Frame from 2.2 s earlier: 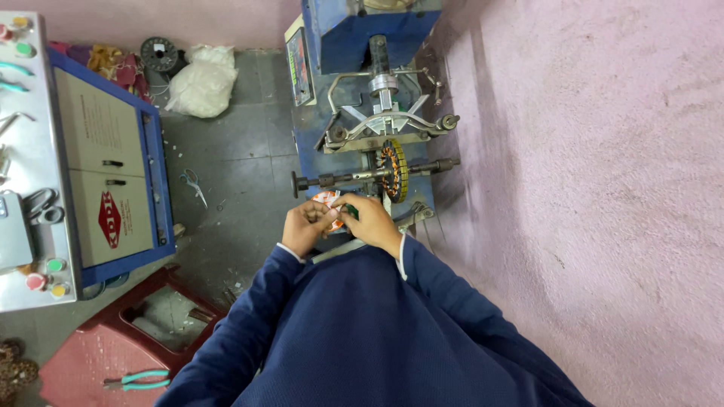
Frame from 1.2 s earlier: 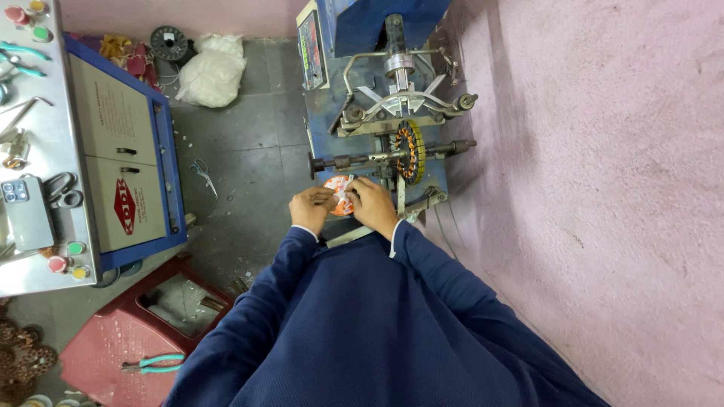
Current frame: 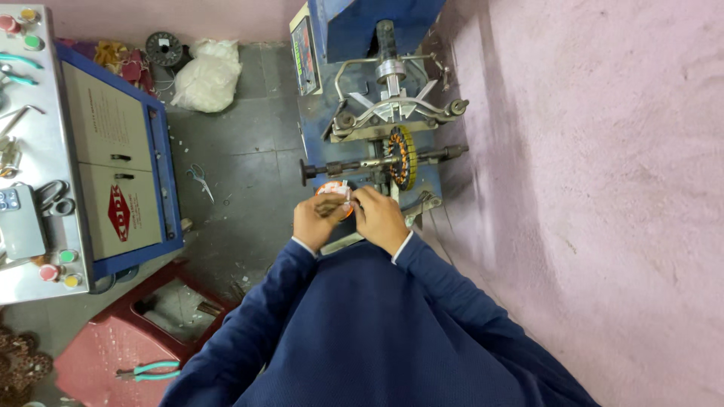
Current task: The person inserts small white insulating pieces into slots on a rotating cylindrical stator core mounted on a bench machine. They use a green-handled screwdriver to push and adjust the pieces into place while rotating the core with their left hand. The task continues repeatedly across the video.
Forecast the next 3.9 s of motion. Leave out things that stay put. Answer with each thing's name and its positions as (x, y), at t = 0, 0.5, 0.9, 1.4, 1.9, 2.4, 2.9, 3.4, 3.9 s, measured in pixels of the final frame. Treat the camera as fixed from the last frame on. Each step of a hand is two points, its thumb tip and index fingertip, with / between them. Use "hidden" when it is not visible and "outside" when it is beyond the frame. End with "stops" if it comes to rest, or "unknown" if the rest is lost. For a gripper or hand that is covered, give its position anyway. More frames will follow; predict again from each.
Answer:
green-handled screwdriver: hidden (419, 192) (454, 193) (454, 192) (458, 173) (454, 174) (448, 164) (452, 149) (445, 148)
small white insulating piece: (348, 201) (395, 189) (423, 187) (426, 179) (430, 158) (430, 152) (427, 159) (423, 164) hidden
left hand: (345, 207)/(343, 198) (390, 192)/(387, 186) (418, 193)/(417, 179) (419, 183)/(421, 172) (411, 165)/(426, 136) (417, 167)/(424, 140) (415, 162)/(425, 140) (411, 173)/(424, 139) (404, 175)/(416, 139)
right hand: (354, 203)/(354, 198) (403, 186)/(403, 181) (430, 186)/(431, 177) (432, 179)/(437, 171) (432, 163)/(439, 154) (432, 159)/(439, 150) (430, 161)/(434, 152) (426, 163)/(427, 154) (419, 160)/(423, 154)

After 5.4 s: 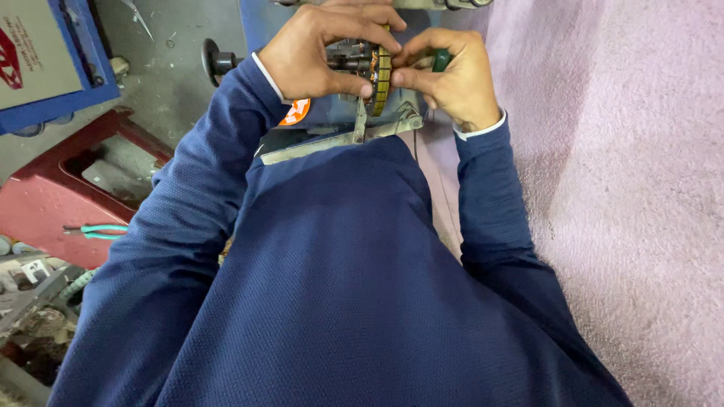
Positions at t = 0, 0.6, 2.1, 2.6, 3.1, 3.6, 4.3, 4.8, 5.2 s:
green-handled screwdriver: (441, 60) (442, 61) (449, 75) (429, 94) (408, 85) (470, 102) (464, 109) (449, 82) (462, 86)
yellow stator core with copper windings: (379, 74) (383, 73) (382, 71) (394, 63) (390, 62) (386, 62) (397, 70) (398, 74) (397, 66)
left hand: (364, 100)/(392, 49) (368, 91)/(396, 47) (351, 85)/(382, 36) (391, 102)/(388, 40) unknown
right hand: (393, 74)/(402, 60) (391, 72)/(403, 62) (428, 74)/(489, 54) (413, 79)/(491, 90) (396, 72)/(438, 66) (431, 74)/(519, 88) (438, 95)/(498, 115) (436, 78)/(454, 75) (437, 78)/(482, 76)

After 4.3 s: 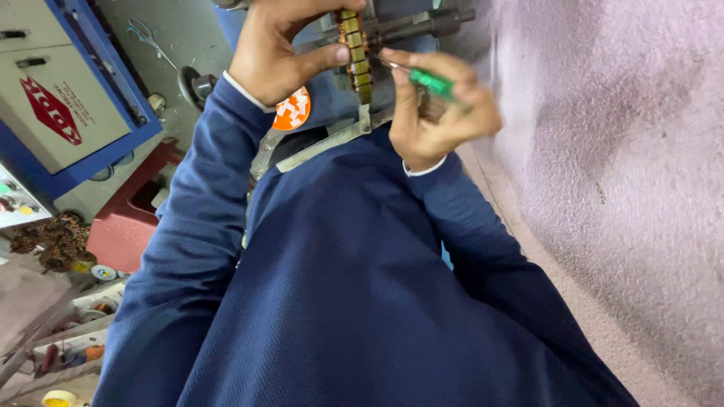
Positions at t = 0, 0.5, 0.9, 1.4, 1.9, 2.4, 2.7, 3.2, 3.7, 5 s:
green-handled screwdriver: (424, 79) (406, 50) (417, 52) (446, 25) (419, 28) (548, 56) (472, 90) (407, 119) (359, 142) (326, 110)
left hand: (346, 56)/(354, 4) (344, 64)/(355, 11) (344, 59)/(356, 6) (351, 61)/(363, 19) (350, 55)/(358, 6) (298, 89)/(290, 76) (264, 117)/(252, 112) (267, 97)/(261, 93) (281, 102)/(273, 92) (294, 112)/(292, 106)
right hand: (398, 69)/(458, 78) (392, 49)/(405, 42) (391, 50)/(432, 35) (410, 26)/outside (391, 28)/(423, 18) (506, 39)/(601, 42) (457, 70)/(490, 49) (384, 109)/(403, 82) (333, 146)/(320, 121) (302, 114)/(305, 109)

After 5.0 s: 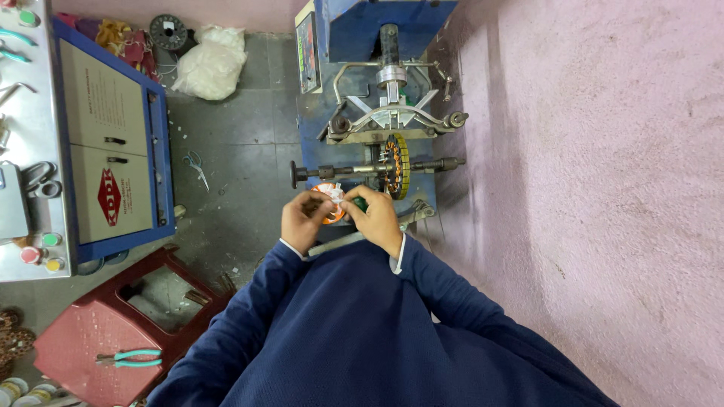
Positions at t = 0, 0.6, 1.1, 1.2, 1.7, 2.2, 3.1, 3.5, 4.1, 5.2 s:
green-handled screwdriver: (359, 203) hidden hidden hidden (362, 199) (417, 215) (430, 196) (416, 192) (428, 173) (420, 165)
yellow stator core with copper windings: (396, 166) (396, 166) (396, 166) (396, 166) (396, 166) (396, 166) (393, 176) (393, 175) (389, 174) (383, 176)
small white insulating piece: hidden hidden hidden hidden (346, 201) (386, 207) (404, 176) (402, 176) (396, 179) hidden
left hand: (330, 205)/(328, 201) (323, 201)/(320, 198) (316, 200)/(314, 197) (317, 201)/(315, 197) (340, 203)/(339, 197) (379, 211)/(380, 200) (382, 183)/(402, 156) (384, 181)/(402, 157) (381, 185)/(399, 155) (375, 191)/(393, 152)
right hand: (341, 203)/(344, 201) (341, 200)/(343, 198) (337, 200)/(341, 194) (334, 202)/(336, 192) (351, 201)/(352, 195) (392, 207)/(393, 198) (406, 181)/(412, 174) (404, 181)/(407, 174) (401, 182)/(400, 170) (396, 177)/(403, 168)

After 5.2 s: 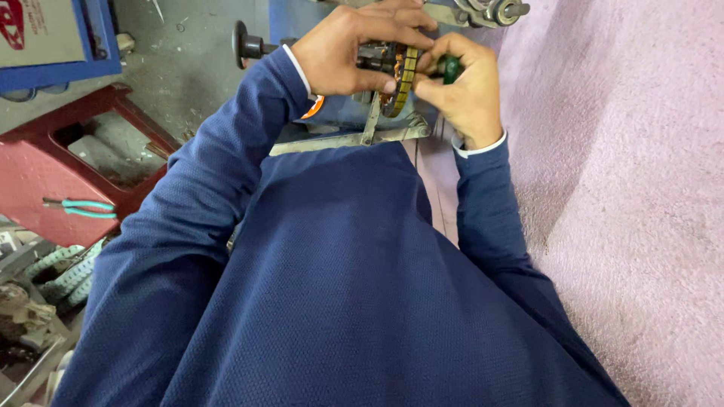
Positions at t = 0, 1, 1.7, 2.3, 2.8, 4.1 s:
green-handled screwdriver: (450, 70) (453, 77) (454, 72) (479, 97) (479, 93) (473, 91)
left hand: (385, 95)/(424, 43) (384, 97)/(421, 54) (385, 91)/(417, 51) (395, 65)/(411, 45) (389, 70)/(408, 50) (397, 90)/(427, 48)
right hand: (415, 79)/(426, 68) (414, 78)/(423, 69) (408, 77)/(419, 71) (471, 90)/(503, 80) (441, 81)/(513, 80) (445, 84)/(507, 69)

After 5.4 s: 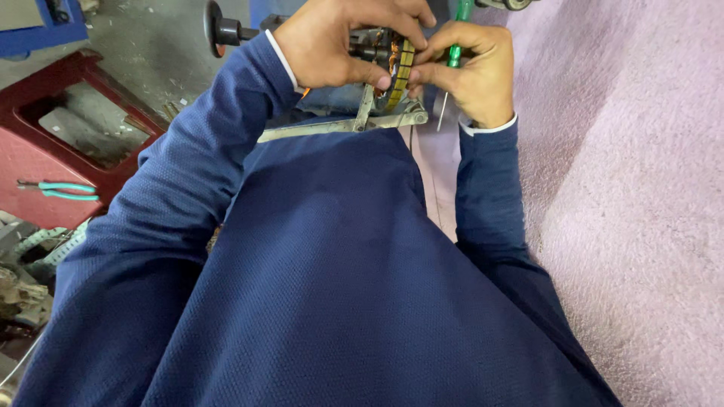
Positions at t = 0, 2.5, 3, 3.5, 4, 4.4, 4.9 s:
green-handled screwdriver: (455, 54) (468, 131) (509, 112) (525, 109) (541, 106) (476, 125) (441, 133)
yellow stator core with copper windings: (397, 68) hidden (417, 74) (431, 75) (430, 72) (408, 66) (408, 66)
right hand: (412, 68)/(421, 59) (456, 106)/(501, 141) (479, 91)/(537, 99) (474, 55)/(494, 51) (509, 89)/(575, 101) (465, 110)/(466, 86) (422, 124)/(424, 99)

